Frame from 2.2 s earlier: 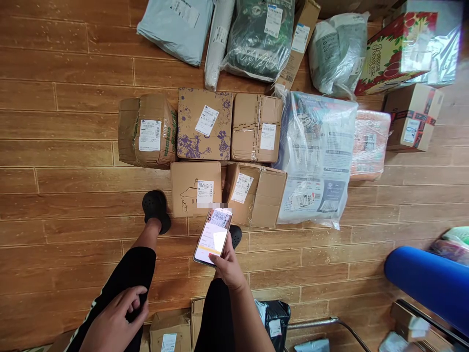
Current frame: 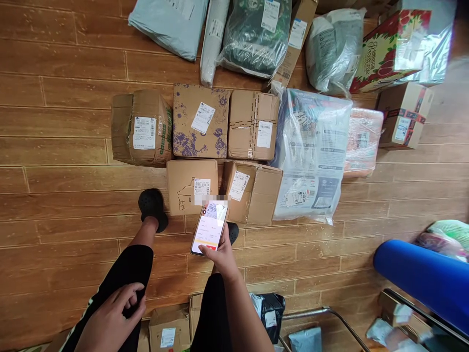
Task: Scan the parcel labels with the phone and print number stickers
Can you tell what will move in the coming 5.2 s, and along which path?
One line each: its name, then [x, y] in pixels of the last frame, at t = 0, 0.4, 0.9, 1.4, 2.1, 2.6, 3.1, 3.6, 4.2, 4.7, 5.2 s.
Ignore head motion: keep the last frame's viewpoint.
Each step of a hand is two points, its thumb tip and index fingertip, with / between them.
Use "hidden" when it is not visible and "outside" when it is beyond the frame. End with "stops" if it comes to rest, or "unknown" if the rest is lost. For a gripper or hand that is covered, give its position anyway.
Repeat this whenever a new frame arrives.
smartphone: [210, 228] [200, 225] [197, 224] [198, 224] [202, 242] hidden hidden hidden hidden hidden hidden
left hand: [143, 298]/[141, 289] [142, 297]/[140, 289] [141, 297]/[140, 288] [141, 297]/[140, 288] [149, 285]/[152, 272] unknown
right hand: [200, 247]/[214, 222] [192, 245]/[203, 219] [190, 244]/[199, 217] [191, 244]/[200, 215] [208, 274]/[210, 226] unknown

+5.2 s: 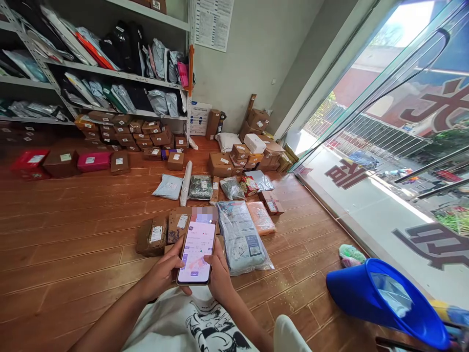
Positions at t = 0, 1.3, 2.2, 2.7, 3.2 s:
left hand: [186, 262]/[186, 232] [193, 256]/[192, 232] [189, 250]/[187, 232] [194, 257]/[192, 233] [194, 254]/[190, 232]

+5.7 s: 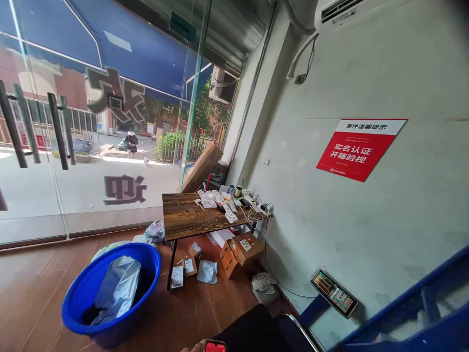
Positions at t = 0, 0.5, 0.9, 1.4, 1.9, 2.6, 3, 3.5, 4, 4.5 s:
smartphone: hidden [211, 228] [212, 222] [214, 216] stops
strip of number stickers: [226, 209] [226, 209] [226, 209] [228, 207] [219, 204] [219, 203] [220, 200] stops

